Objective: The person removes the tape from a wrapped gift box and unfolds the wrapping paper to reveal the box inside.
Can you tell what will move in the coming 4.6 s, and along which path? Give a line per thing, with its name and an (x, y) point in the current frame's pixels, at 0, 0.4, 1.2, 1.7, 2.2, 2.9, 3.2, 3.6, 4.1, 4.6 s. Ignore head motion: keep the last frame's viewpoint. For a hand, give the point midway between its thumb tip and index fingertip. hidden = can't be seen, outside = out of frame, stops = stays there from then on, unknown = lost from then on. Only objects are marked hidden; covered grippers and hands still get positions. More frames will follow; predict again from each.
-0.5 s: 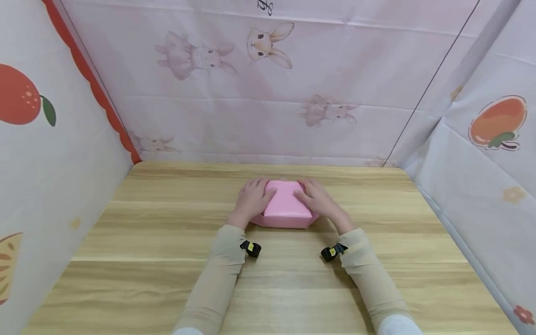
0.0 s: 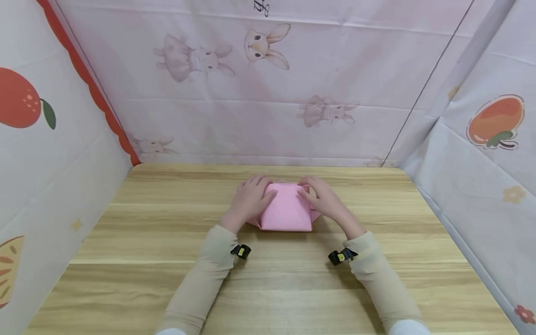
pink wrapping paper with cream underside: (286, 207) (285, 225) (285, 250) (286, 250) (286, 249) (287, 247) (288, 246) (289, 245) (289, 244) (289, 240)
left hand: (271, 186) (270, 222) (270, 283) (263, 268) (251, 258) (258, 217) (258, 212) (259, 210) (255, 197) (252, 171)
right hand: (294, 188) (302, 224) (301, 274) (300, 267) (312, 262) (307, 225) (305, 219) (306, 222) (312, 205) (307, 169)

